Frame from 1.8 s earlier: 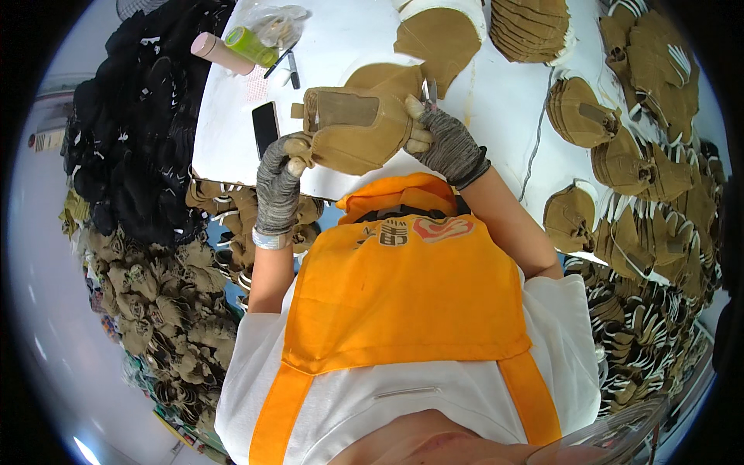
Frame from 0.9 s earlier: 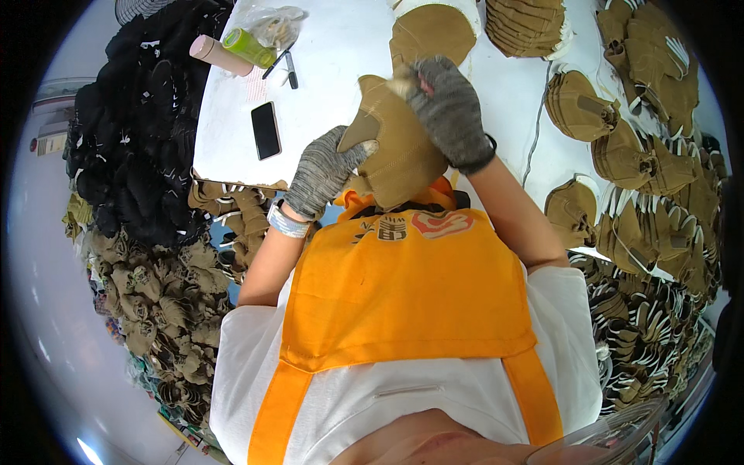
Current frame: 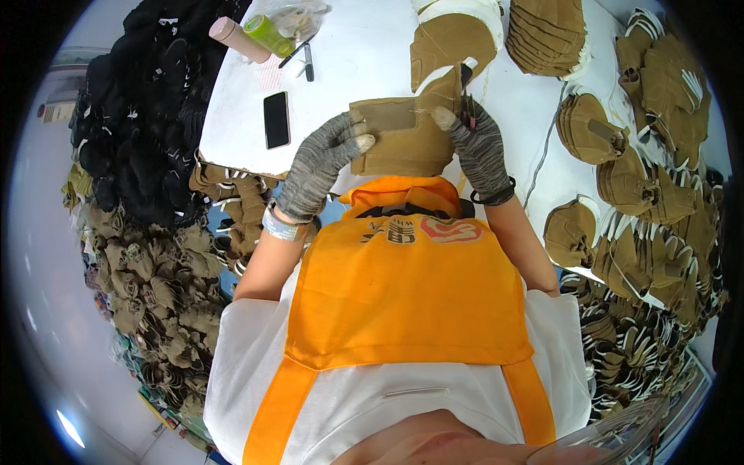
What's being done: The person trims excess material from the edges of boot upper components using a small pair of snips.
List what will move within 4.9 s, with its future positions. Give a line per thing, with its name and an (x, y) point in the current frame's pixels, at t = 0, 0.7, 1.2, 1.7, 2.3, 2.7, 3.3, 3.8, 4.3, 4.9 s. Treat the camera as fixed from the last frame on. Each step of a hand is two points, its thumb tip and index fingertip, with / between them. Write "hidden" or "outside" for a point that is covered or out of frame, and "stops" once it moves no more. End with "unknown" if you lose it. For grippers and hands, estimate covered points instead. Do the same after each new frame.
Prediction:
brown boot upper with white toe edge: (407, 130) (403, 106) (401, 92) (358, 49) (363, 50) (386, 73) (377, 53) (380, 55) (391, 117) (370, 84)
small pink-handled thread snips: (467, 107) (450, 110) (454, 96) (437, 116) (441, 94) (476, 71) (417, 79) (421, 78) (480, 90) (440, 93)
left hand: (367, 141)/(362, 120) (354, 133)/(374, 127) (341, 108)/(384, 107) (369, 118)/(382, 99) (377, 121)/(387, 105) (348, 108)/(386, 99) (360, 103)/(400, 91) (353, 101)/(400, 88) (303, 80)/(371, 96) (287, 109)/(299, 97)
right hand: (438, 111)/(439, 99) (424, 119)/(421, 103) (429, 107)/(436, 91) (406, 108)/(416, 96) (409, 99)/(425, 94) (437, 80)/(439, 77) (411, 95)/(422, 78) (426, 99)/(430, 75) (447, 87)/(464, 82) (435, 96)/(432, 96)

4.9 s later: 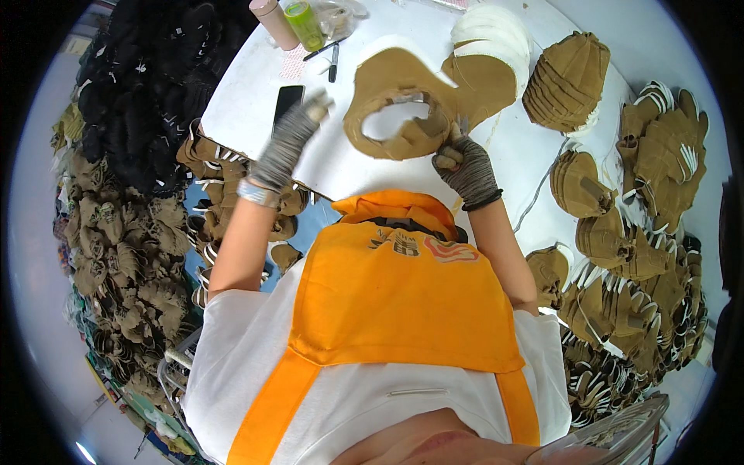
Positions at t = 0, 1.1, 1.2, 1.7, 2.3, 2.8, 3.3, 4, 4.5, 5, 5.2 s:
brown boot upper with white toe edge: (398, 102) (370, 102) (360, 97) (380, 100) (390, 113) (390, 100) (365, 72) (391, 92) (366, 96) (382, 100) (382, 100)
small pink-handled thread snips: (460, 128) (456, 149) (467, 155) (483, 132) (465, 134) (433, 168) (437, 175) (476, 137) (461, 140) (463, 145) (463, 147)
left hand: (322, 105)/(330, 96) (377, 145)/(382, 115) (371, 141)/(384, 113) (353, 114)/(385, 104) (358, 102)/(380, 90) (355, 100)/(374, 91) (331, 105)/(358, 73) (335, 95)/(371, 91) (322, 102)/(354, 93) (341, 108)/(371, 96) (338, 106)/(373, 96)
right hand: (454, 129)/(453, 128) (438, 148)/(441, 122) (451, 147)/(450, 126) (458, 143)/(459, 127) (442, 143)/(444, 139) (419, 174)/(421, 139) (428, 178)/(426, 165) (454, 136)/(453, 124) (449, 141)/(442, 135) (453, 144)/(443, 140) (451, 147)/(442, 144)

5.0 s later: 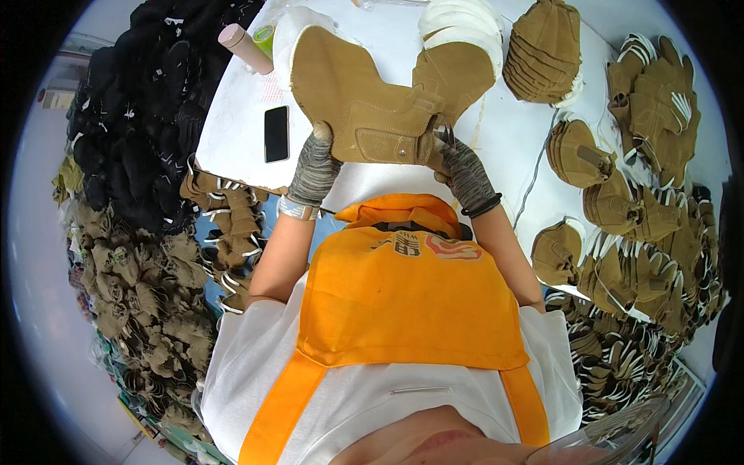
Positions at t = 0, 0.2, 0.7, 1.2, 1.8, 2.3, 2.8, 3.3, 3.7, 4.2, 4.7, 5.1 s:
brown boot upper with white toe edge: (360, 107) (361, 107) (359, 124) (362, 142) (364, 132) stops
brown boot upper with white toe edge: (455, 76) (455, 76) (455, 76) (455, 76) (453, 81) (460, 87) (443, 83) (435, 83) (433, 85) (447, 97) (511, 132) (496, 177)
small pink-handled thread snips: (448, 136) (448, 138) (456, 144) (474, 137) (444, 119) (465, 110) (429, 87) (416, 89) (426, 98) (418, 139) (535, 144) (573, 155)
left hand: (315, 125)/(346, 106) (312, 124)/(348, 106) (308, 122)/(344, 109) (317, 145)/(324, 144) (382, 110)/(381, 107) (434, 72)/(422, 73) (405, 87)/(402, 91) (397, 92)/(396, 93) (366, 87)/(350, 63) (340, 119)/(329, 99) (421, 107)/(425, 123) (432, 98)/(469, 119)
right hand: (437, 137)/(427, 134) (435, 140)/(427, 139) (442, 146)/(432, 147) (459, 139)/(467, 127) (440, 126)/(443, 112) (463, 110)/(458, 115) (423, 79)/(431, 101) (410, 78)/(415, 95) (413, 112)/(425, 101) (428, 149)/(428, 134) (514, 145)/(516, 131) (547, 155)/(535, 144)

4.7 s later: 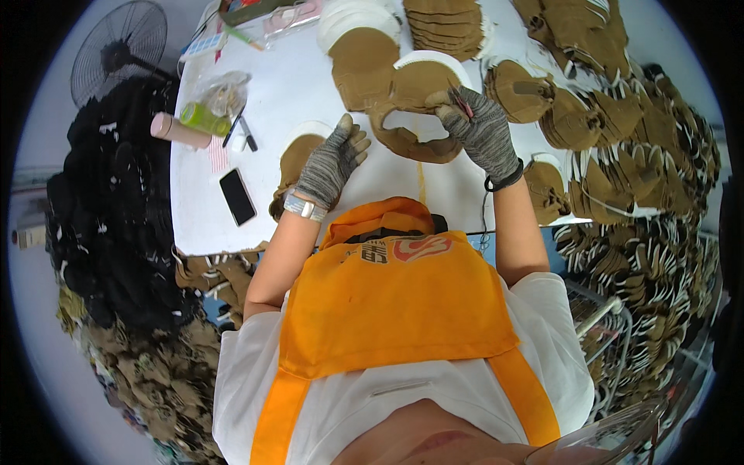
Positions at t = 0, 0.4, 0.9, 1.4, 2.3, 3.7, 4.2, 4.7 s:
brown boot upper with white toe edge: (418, 105) (412, 150) (394, 159) (392, 157) (363, 112) (400, 170) (412, 182) (414, 187)
small pink-handled thread snips: (460, 102) (498, 94) (490, 73) (512, 96) (444, 120) (387, 100) (421, 104) (413, 110)
left hand: (345, 119)/(358, 131) (344, 108)/(389, 110) (354, 124)/(373, 106) (338, 133)/(361, 119) (334, 144)/(345, 111) (382, 134)/(358, 84) (363, 134)/(370, 108) (377, 139)/(379, 92)
right hand: (441, 113)/(438, 100) (471, 107)/(458, 103) (454, 82)/(441, 86) (467, 93)/(464, 85) (408, 141)/(404, 148) (381, 112)/(402, 114) (409, 119)/(410, 119) (407, 122)/(408, 106)

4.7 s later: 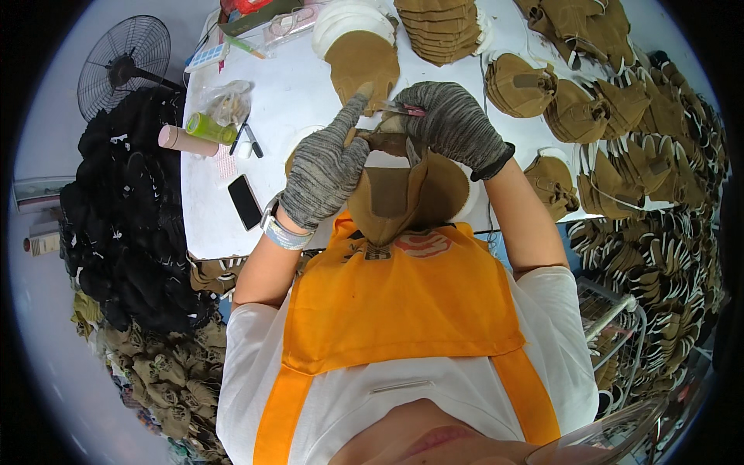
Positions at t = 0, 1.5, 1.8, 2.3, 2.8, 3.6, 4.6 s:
brown boot upper with white toe edge: (401, 188) (372, 170) (338, 117) (317, 91) (328, 93) (345, 136) (367, 168)
small pink-handled thread snips: (402, 110) (387, 101) (385, 118) (306, 154) (298, 145) (371, 59) (396, 92)
left hand: (363, 142)/(363, 95) (307, 123)/(341, 121) (292, 114)/(326, 103) (250, 122)/(277, 107) (256, 115)/(283, 104) (277, 130)/(300, 110) (321, 129)/(349, 124)
right hand: (396, 124)/(397, 106) (382, 117)/(372, 87) (396, 158)/(387, 89) (336, 213)/(320, 151) (325, 190)/(308, 138) (392, 106)/(380, 52) (391, 115)/(382, 88)

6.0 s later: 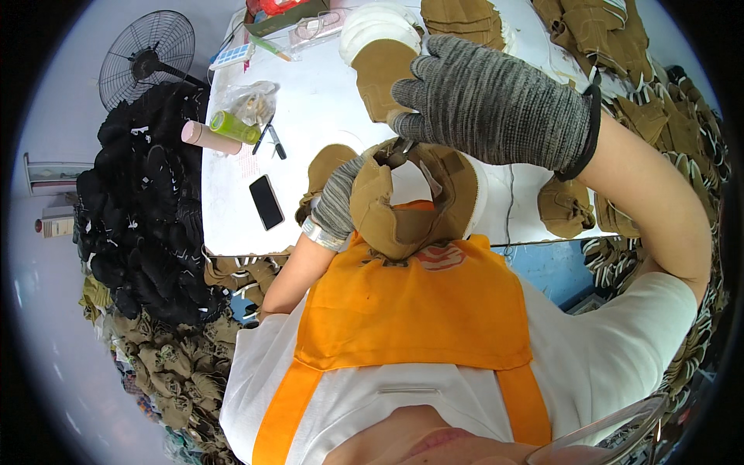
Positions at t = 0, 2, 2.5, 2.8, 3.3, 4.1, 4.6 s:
brown boot upper with white toe edge: (413, 198) (421, 199) (419, 199) (423, 201) (422, 202) (360, 140) (351, 127)
small pink-handled thread snips: (407, 142) hidden hidden hidden hidden (451, 159) (456, 134)
left hand: (388, 164)/(397, 150) (397, 186)/(401, 164) (388, 168)/(400, 163) (386, 172)/(398, 169) (387, 185)/(391, 181) (319, 147)/(343, 123) (332, 158)/(330, 130)
right hand: (437, 118)/(411, 110) (428, 118)/(422, 114) (429, 115)/(426, 110) (427, 115)/(420, 105) (423, 118)/(410, 112) (426, 174)/(427, 159) (433, 153)/(426, 162)

